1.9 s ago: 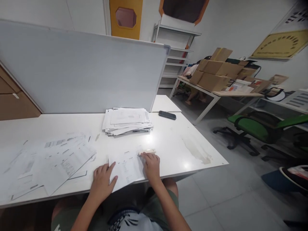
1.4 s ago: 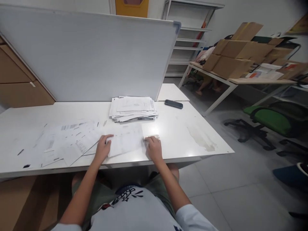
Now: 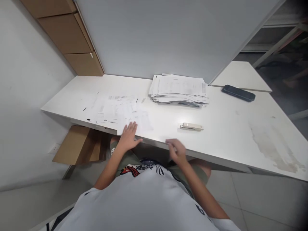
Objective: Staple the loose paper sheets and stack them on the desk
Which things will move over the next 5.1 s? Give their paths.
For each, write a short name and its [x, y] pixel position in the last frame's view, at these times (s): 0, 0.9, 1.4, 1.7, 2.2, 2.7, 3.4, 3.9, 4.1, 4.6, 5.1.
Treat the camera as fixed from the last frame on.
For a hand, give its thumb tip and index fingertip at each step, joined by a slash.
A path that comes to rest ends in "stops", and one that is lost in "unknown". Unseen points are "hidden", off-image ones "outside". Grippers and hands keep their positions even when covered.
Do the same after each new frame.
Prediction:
set of printed paper sheets: [135, 122] [145, 137] [149, 139] [152, 136] [160, 125] [159, 127] [162, 127] [171, 127] [169, 126] [169, 127] [168, 128]
left hand: [142, 139]/[138, 125] [129, 140]/[130, 133] [130, 136]/[130, 135] [140, 139]/[139, 137] [142, 124]/[138, 117] [142, 123]/[141, 121] [142, 125]/[142, 120] [151, 127]/[153, 122] [150, 125]/[153, 120] stops
right hand: [168, 143]/[164, 142] [156, 145]/[159, 138] [158, 147]/[161, 139] [170, 142]/[169, 137] [172, 134]/[173, 132] [174, 134]/[174, 131] [178, 131]/[179, 125] [191, 134]/[192, 129] [188, 132]/[189, 126] [185, 131]/[185, 122] [189, 132]/[183, 124]

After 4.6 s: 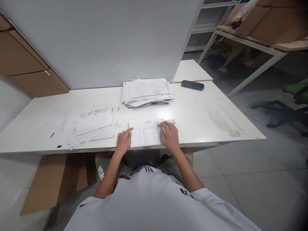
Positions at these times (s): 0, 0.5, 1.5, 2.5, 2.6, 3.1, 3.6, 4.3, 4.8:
set of printed paper sheets: [146, 133] [147, 135] [145, 133] [141, 86] [139, 88] [147, 89] stops
paper sheets with printed table strip: [94, 121] [94, 121] [94, 121] [94, 121] [94, 121] [97, 121] [119, 140] [125, 146] [128, 151]
left hand: [131, 133]/[133, 129] [132, 134]/[134, 131] [130, 131]/[132, 127] [126, 90]/[129, 88] [126, 91]/[129, 90] [112, 108]/[105, 103] [115, 144]/[111, 135] [100, 153]/[103, 149] [112, 149]/[112, 145]
right hand: [163, 131]/[160, 123] [167, 131]/[160, 125] [167, 126]/[162, 126] [165, 126]/[163, 119] [165, 126]/[163, 119] [166, 127]/[164, 117] [159, 153]/[155, 152] [138, 153]/[141, 153] [148, 151]/[150, 142]

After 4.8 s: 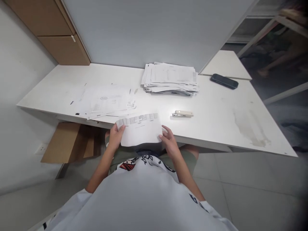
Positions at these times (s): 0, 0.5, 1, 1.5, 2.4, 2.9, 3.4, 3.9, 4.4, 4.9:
paper sheets with printed table strip: [140, 130] [158, 119] [157, 122] [151, 115] [159, 115] [157, 116] [160, 115] stops
left hand: [125, 124]/[124, 122] [144, 112]/[139, 106] [142, 119]/[141, 119] [135, 116]/[134, 116] [143, 113]/[142, 106] [142, 115]/[144, 111] [144, 116]/[145, 109] [145, 118]/[146, 112] stops
right hand: [159, 134]/[162, 127] [174, 123]/[175, 119] [174, 126]/[171, 122] [171, 124]/[168, 119] [178, 123]/[174, 113] [176, 124]/[172, 116] [179, 124]/[176, 117] [180, 118]/[178, 109] [182, 119]/[178, 110] [182, 119]/[177, 112]

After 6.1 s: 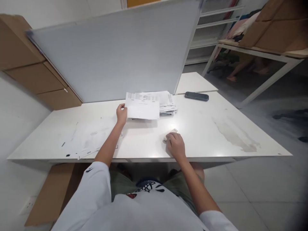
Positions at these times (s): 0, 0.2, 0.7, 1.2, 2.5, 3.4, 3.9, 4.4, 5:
paper sheets with printed table strip: [142, 107] [147, 98] stops
paper sheets with oval stamp: [96, 136] [96, 136] [100, 138] [103, 158] [130, 144] [126, 148] [127, 150] [136, 147] [143, 150]
left hand: [124, 108]/[125, 105] [134, 103]/[133, 100] [117, 131]/[110, 125] [119, 150]/[116, 141] [117, 149]/[119, 149] [117, 143]/[117, 142] [122, 139]/[117, 138] [126, 141]/[127, 132] [133, 144]/[135, 134]
right hand: [170, 139]/[165, 137] [169, 139]/[164, 137] [171, 139]/[166, 136] [147, 174]/[146, 173] [155, 154]/[160, 144] [151, 141]/[154, 138] [153, 141]/[154, 138] [163, 145]/[158, 138] [166, 147]/[163, 140]

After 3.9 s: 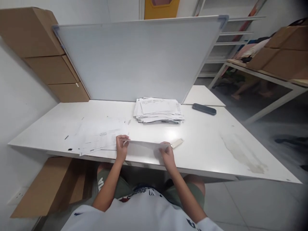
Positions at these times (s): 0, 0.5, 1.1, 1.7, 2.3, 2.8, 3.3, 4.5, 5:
cream stapler: [176, 144] [176, 144] [180, 143] [182, 143] [182, 142] [183, 142] [183, 142] [180, 140] [181, 139]
paper sheets with oval stamp: [146, 151] [151, 150] [156, 153] [155, 152] [155, 153] [154, 151] [154, 150] [154, 149] [157, 101]
left hand: [129, 140]/[125, 138] [132, 143]/[134, 134] [138, 147]/[142, 138] [138, 143]/[140, 138] [138, 143]/[140, 139] [138, 142]/[141, 137] [139, 138]/[139, 133] [143, 140]/[142, 133] [145, 97]/[146, 95]
right hand: [161, 148]/[162, 145] [170, 153]/[165, 146] [173, 155]/[170, 148] [172, 154]/[170, 146] [171, 152]/[169, 144] [171, 152]/[171, 142] [170, 152]/[172, 143] [173, 146]/[170, 139] [167, 142]/[170, 135]

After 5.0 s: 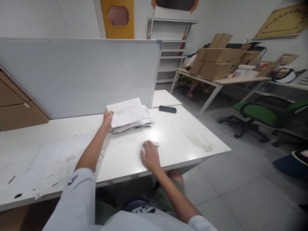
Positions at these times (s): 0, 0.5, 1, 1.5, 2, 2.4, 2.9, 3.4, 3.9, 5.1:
cream stapler: [151, 144] [149, 142] [153, 151] stops
paper sheets with oval stamp: [126, 112] [128, 112] [131, 119] stops
paper sheets with oval stamp: [71, 162] [71, 162] [75, 173] [102, 172] [125, 193] [122, 189] [128, 172] [123, 196] [123, 166] [134, 161]
left hand: [113, 110]/[115, 109] [140, 108]/[138, 102] [92, 178]/[82, 170] [97, 177]/[89, 167] [116, 192]/[113, 178] [111, 192]/[96, 182] [116, 178]/[114, 170] [111, 196]/[114, 187] [111, 176]/[108, 173] [117, 162]/[117, 155]
right hand: [142, 150]/[144, 142] [140, 150]/[141, 139] [147, 155]/[146, 147] [146, 170]/[144, 169] [146, 182]/[147, 179] [146, 173]/[146, 171] [146, 167]/[146, 160] [146, 169]/[144, 162] [146, 159]/[147, 156] [152, 155]/[150, 153]

